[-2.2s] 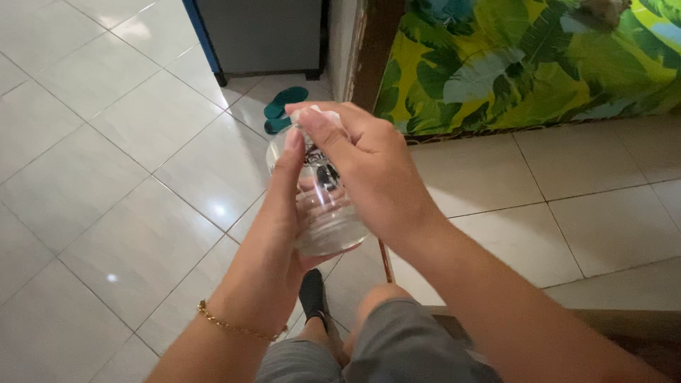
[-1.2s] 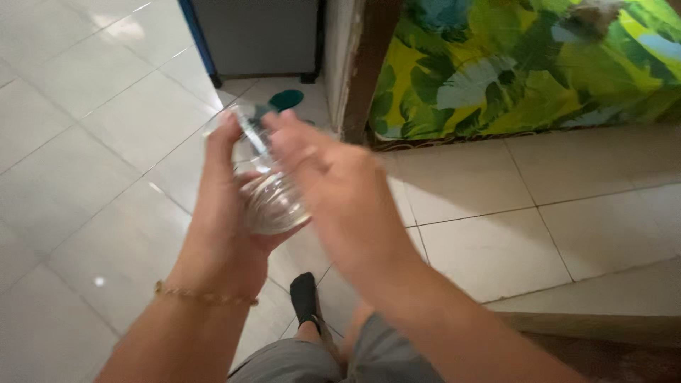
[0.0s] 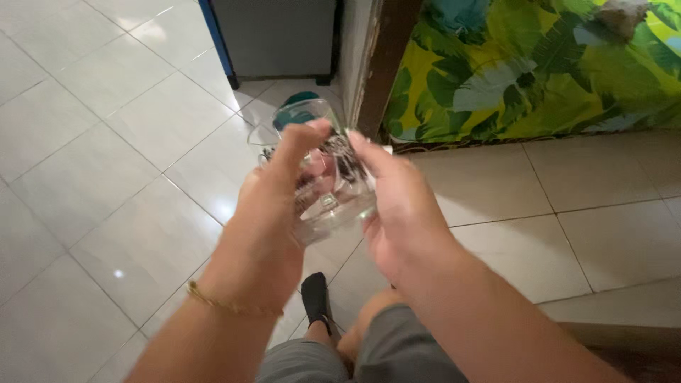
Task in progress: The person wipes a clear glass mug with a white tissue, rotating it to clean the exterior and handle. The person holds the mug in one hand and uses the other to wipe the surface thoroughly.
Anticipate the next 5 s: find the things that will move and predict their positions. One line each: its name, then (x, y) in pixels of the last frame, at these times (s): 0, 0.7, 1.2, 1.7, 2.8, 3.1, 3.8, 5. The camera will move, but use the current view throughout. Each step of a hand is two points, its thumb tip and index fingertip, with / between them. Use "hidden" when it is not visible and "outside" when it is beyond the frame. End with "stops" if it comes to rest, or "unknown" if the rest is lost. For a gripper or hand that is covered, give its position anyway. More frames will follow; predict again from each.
clear glass mug with black print: (314, 172) (365, 150) (351, 104) (306, 145) (318, 186) (348, 183) (349, 136) (282, 136)
white tissue: (346, 168) (393, 197) (402, 143) hidden (307, 88) (399, 80) hidden (334, 100)
left hand: (315, 128)/(322, 153) (408, 159)/(334, 118) (407, 89)/(323, 65) (279, 84)/(314, 96) (263, 105)/(333, 136) (315, 103)/(371, 155) (292, 79)/(400, 108) (233, 98)/(295, 119)
right hand: (362, 142)/(339, 147) (408, 170)/(373, 158) (443, 104)/(404, 107) (298, 45)/(277, 25) (288, 84)/(274, 75) (378, 54)/(364, 112) (427, 38)/(395, 51) (321, 80)/(292, 108)

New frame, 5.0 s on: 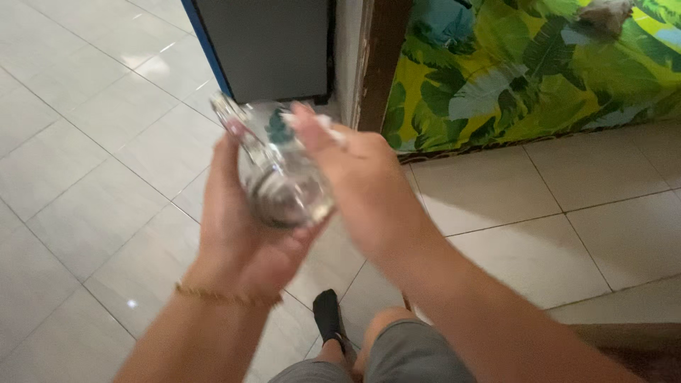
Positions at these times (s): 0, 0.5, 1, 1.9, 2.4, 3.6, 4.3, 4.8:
clear glass mug with black print: (280, 165) (314, 176) (320, 162) (301, 188) (292, 171) (298, 179) (311, 143) (320, 121)
white tissue: (325, 130) (367, 122) (357, 58) (324, 96) (331, 99) (330, 175) (334, 175) (341, 168)
left hand: (232, 136)/(291, 148) (251, 130)/(359, 145) (289, 173)/(336, 159) (247, 159)/(325, 168) (254, 149)/(309, 162) (282, 152)/(303, 161) (258, 150)/(242, 179) (282, 115)/(329, 128)
right hand: (310, 115)/(287, 139) (366, 90)/(336, 123) (339, 48)/(323, 97) (331, 76)/(290, 122) (312, 77)/(300, 73) (341, 141)/(316, 151) (317, 150)/(310, 142) (394, 85)/(311, 130)

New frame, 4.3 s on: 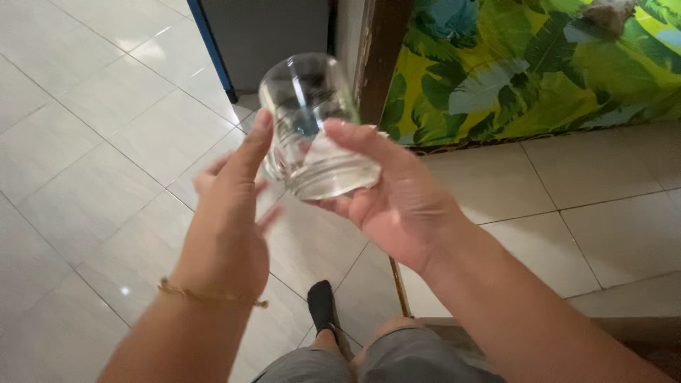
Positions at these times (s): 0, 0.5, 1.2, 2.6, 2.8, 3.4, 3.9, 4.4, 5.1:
clear glass mug with black print: (317, 128) (329, 102) (284, 137) (325, 222) (320, 227) (309, 246) (294, 214) (325, 203) (286, 185)
white tissue: (340, 160) (349, 152) (342, 110) (312, 132) (310, 146) (304, 153) (305, 180) (343, 116) (324, 149)
left hand: (262, 132)/(244, 164) (292, 93)/(338, 112) (269, 119)/(291, 123) (309, 148)/(345, 169) (316, 161)/(353, 156) (285, 168)/(340, 180) (262, 161)/(310, 168) (284, 151)/(298, 173) (236, 142)/(299, 141)
right hand: (327, 130)/(316, 126) (407, 67)/(318, 114) (329, 117)/(313, 122) (289, 128)/(307, 145) (294, 147)/(307, 149) (248, 135)/(309, 175) (275, 172)/(270, 163) (355, 100)/(311, 121) (309, 150)/(297, 140)

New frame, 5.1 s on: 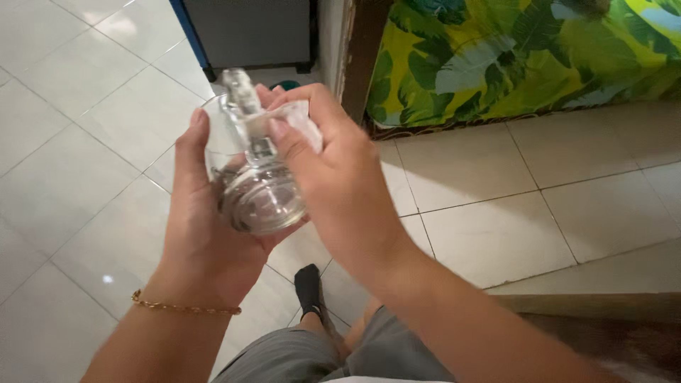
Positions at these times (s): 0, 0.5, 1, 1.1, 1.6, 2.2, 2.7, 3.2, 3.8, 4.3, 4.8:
clear glass mug with black print: (255, 165) (264, 186) (222, 184) (226, 187) (299, 164) (338, 168) (312, 164) (358, 180) (366, 181) (333, 158) (319, 153)
white tissue: (293, 122) (271, 125) (241, 142) (242, 145) (349, 93) (393, 93) (362, 107) (389, 110) (392, 108) (373, 94) (338, 87)
left hand: (191, 116)/(269, 116) (195, 133)/(270, 140) (152, 147)/(240, 142) (154, 146)/(242, 138) (265, 115)/(318, 142) (327, 119)/(338, 159) (259, 127)/(334, 134) (301, 122)/(345, 141) (320, 150)/(360, 179) (268, 127)/(354, 152) (313, 123)/(322, 136)
right hand: (275, 123)/(263, 113) (266, 136)/(252, 108) (223, 157)/(208, 129) (222, 150)/(213, 127) (336, 85)/(302, 107) (371, 73)/(357, 114) (350, 85)/(341, 121) (362, 84)/(368, 127) (357, 83)/(376, 139) (364, 50)/(357, 100) (347, 70)/(322, 95)

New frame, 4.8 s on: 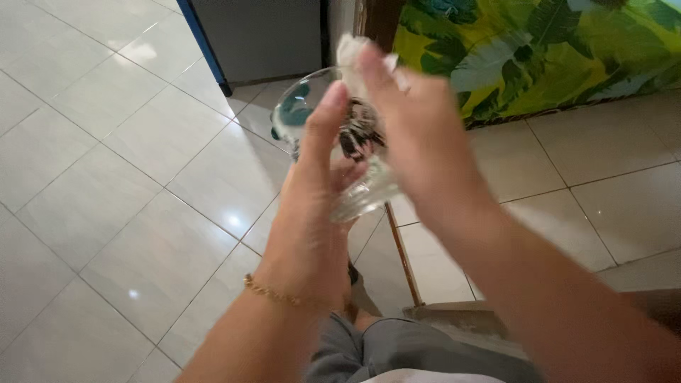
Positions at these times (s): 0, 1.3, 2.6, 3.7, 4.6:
clear glass mug with black print: (343, 144) (344, 140) (312, 153) (338, 175) (374, 171)
white tissue: (362, 66) (407, 134) (366, 105) (335, 109) (412, 108)
left hand: (338, 105)/(343, 129) (299, 105)/(342, 132) (278, 108)/(342, 135) (308, 132)/(345, 132) (318, 138)/(351, 152)
right hand: (373, 42)/(344, 79) (415, 94)/(397, 107) (379, 102)/(357, 96) (344, 114)/(323, 87) (415, 60)/(409, 119)

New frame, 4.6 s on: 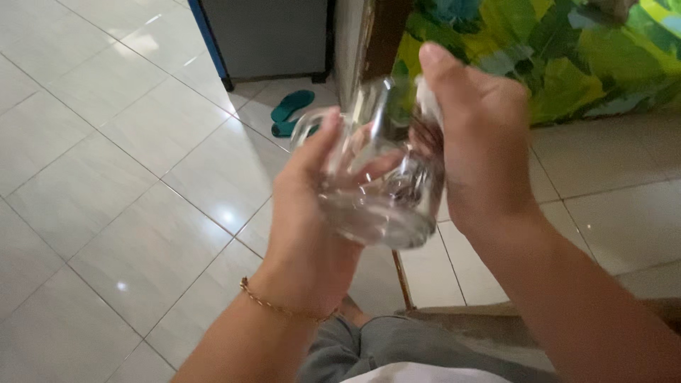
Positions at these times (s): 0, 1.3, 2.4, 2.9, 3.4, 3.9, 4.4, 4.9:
clear glass mug with black print: (383, 165) (368, 199) (342, 217) (344, 167) (301, 138) (306, 161) (323, 141) (329, 156)
white tissue: (428, 101) (363, 141) (373, 171) (372, 122) (319, 90) (333, 106) (383, 88) (407, 119)
left hand: (330, 127)/(359, 145) (328, 131)/(368, 181) (294, 152)/(368, 213) (316, 119)/(347, 163) (272, 81)/(306, 107) (282, 109)/(292, 139) (277, 96)/(294, 121) (270, 118)/(314, 127)
right hand: (435, 53)/(424, 113) (358, 101)/(392, 164) (381, 143)/(343, 159) (392, 119)/(355, 129) (361, 119)/(333, 105) (333, 125)/(320, 103) (381, 114)/(351, 131) (391, 127)/(379, 139)

